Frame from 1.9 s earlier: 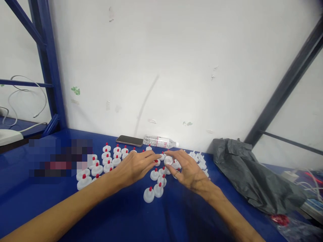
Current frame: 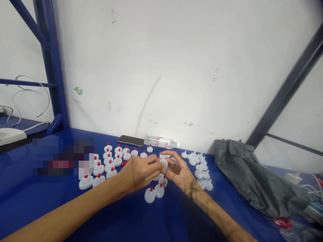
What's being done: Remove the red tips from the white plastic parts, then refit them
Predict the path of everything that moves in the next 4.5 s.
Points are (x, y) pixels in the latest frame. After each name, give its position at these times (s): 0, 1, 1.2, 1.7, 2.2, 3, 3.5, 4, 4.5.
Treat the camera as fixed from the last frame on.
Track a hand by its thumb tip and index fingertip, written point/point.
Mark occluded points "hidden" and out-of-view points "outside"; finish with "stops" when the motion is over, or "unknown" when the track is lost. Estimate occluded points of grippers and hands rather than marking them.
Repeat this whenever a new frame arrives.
white plastic nozzle cap: (164, 164) (148, 165) stops
white plastic nozzle cap: hidden hidden hidden hidden (190, 161) (170, 161) (166, 165) stops
small red tip: hidden hidden hidden hidden hidden (154, 158) (157, 160) (160, 162) (160, 163)
left hand: (158, 168)/(161, 168) (135, 160)/(133, 163) (132, 160)/(133, 163) (134, 160)/(134, 163) (136, 159)/(136, 163) (152, 158)/(153, 158) (156, 163)/(160, 164) (158, 163)/(157, 164) (158, 162)/(155, 171)
right hand: (160, 170)/(161, 155) (188, 152)/(188, 156) (187, 158)/(186, 161) (192, 160)/(190, 158) (190, 162)/(190, 159) (169, 164)/(167, 155) (163, 170)/(161, 158) (166, 169)/(160, 155) (165, 171)/(161, 155)

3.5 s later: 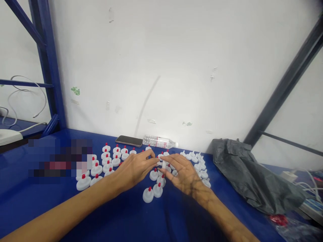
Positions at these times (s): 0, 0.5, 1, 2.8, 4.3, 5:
white plastic nozzle cap: (164, 165) (165, 164) (165, 165) (146, 174) stops
small red tip: (155, 160) (158, 162) (158, 163) (146, 168) stops
left hand: (154, 163)/(158, 164) (156, 163)/(155, 164) (156, 162)/(153, 171) (137, 162)/(136, 162) (157, 161)/(155, 162) (157, 162)/(153, 169)
right hand: (161, 169)/(159, 158) (164, 169)/(159, 155) (163, 171)/(159, 155) (188, 155)/(186, 156) (164, 170)/(161, 164) (167, 170)/(165, 173)

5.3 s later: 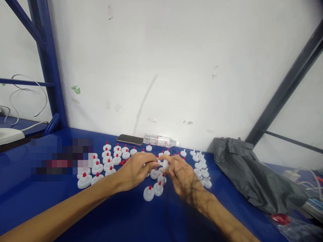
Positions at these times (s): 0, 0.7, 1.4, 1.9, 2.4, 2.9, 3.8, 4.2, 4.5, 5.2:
white plastic nozzle cap: (165, 164) (159, 158) (154, 165) stops
white plastic nozzle cap: hidden hidden hidden hidden hidden (196, 149) (189, 152) (164, 156) (165, 161) (164, 162)
small red tip: hidden hidden hidden hidden hidden hidden (150, 153) (158, 156) (162, 155) hidden
left hand: (158, 162)/(151, 173) (154, 157)/(156, 158) (147, 162)/(157, 164) (145, 164)/(158, 163) (141, 146)/(148, 142) (134, 162)/(132, 164) (142, 155)/(148, 155) (150, 157)/(157, 157) (154, 159)/(162, 157) (156, 162)/(162, 158)
right hand: (168, 170)/(167, 178) (165, 166)/(161, 159) (173, 160)/(168, 158) (171, 161)/(166, 160) (177, 155)/(172, 154) (195, 148)/(191, 146) (184, 151)/(183, 148) (169, 163)/(163, 159) (165, 167)/(164, 165) (165, 169)/(165, 170)

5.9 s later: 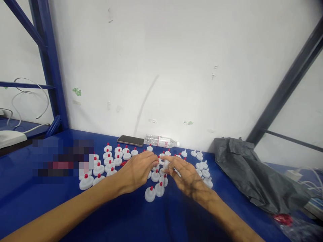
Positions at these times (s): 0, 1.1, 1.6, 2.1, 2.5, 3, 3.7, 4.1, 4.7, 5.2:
white plastic nozzle cap: (166, 164) (158, 150) (144, 157) (143, 161) stops
white plastic nozzle cap: hidden hidden hidden hidden hidden (201, 156) (199, 157) (182, 154) (164, 166) (166, 163)
small red tip: hidden (153, 149) (149, 152) (146, 155) (143, 157) stops
small red tip: hidden hidden hidden hidden hidden hidden hidden (149, 159) (158, 164) (160, 161)
left hand: (156, 162)/(156, 170) (152, 150)/(154, 150) (137, 154)/(139, 159) (133, 157)/(145, 156) (137, 160)/(134, 161) (135, 160)/(135, 162) (140, 156)/(139, 158) (145, 157)/(146, 159) (161, 166)/(160, 167) (160, 164)/(157, 166)
right hand: (170, 169)/(163, 170) (170, 163)/(167, 160) (174, 161)/(168, 158) (173, 163)/(166, 161) (177, 157)/(172, 156) (200, 155)/(200, 156) (196, 164)/(200, 164) (182, 156)/(177, 149) (163, 172)/(159, 158) (166, 169)/(164, 155)

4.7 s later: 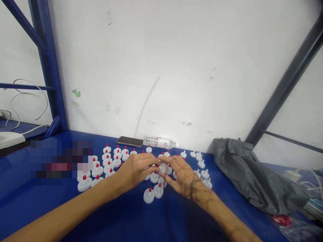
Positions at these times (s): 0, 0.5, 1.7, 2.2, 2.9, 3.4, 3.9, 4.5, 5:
white plastic nozzle cap: (164, 167) (165, 164) (169, 159) (168, 162) (167, 167) hidden hidden hidden hidden
white plastic nozzle cap: hidden hidden hidden hidden hidden hidden (200, 163) (182, 151) (164, 169)
small red tip: (157, 165) (159, 162) (164, 155) hidden hidden hidden hidden hidden hidden
small red tip: (131, 183) (131, 183) (131, 183) hidden hidden hidden hidden (155, 161) (158, 166)
left hand: (160, 167)/(159, 168) (159, 165)/(156, 167) (150, 154)/(145, 162) (130, 187)/(134, 182) (129, 184)/(130, 184) (128, 179)/(133, 182) (143, 160)/(145, 162) (152, 162)/(155, 163) (157, 166)/(159, 167)
right hand: (162, 173)/(158, 159) (165, 170)/(163, 156) (166, 163)/(160, 160) (171, 160)/(164, 155) (167, 165)/(161, 159) (167, 164)/(162, 161) (199, 160)/(202, 162) (180, 154)/(180, 149) (163, 173)/(160, 163)

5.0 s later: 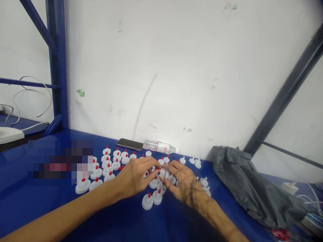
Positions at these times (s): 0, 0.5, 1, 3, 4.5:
white plastic nozzle cap: hidden hidden hidden (196, 173) (164, 176)
left hand: (158, 171)/(160, 172) (158, 169)/(160, 167) (157, 170)/(154, 179) unknown
right hand: (162, 178)/(160, 168) (164, 177)/(160, 162) (163, 181)/(159, 162) (193, 173)/(196, 176) (162, 181)/(160, 171)

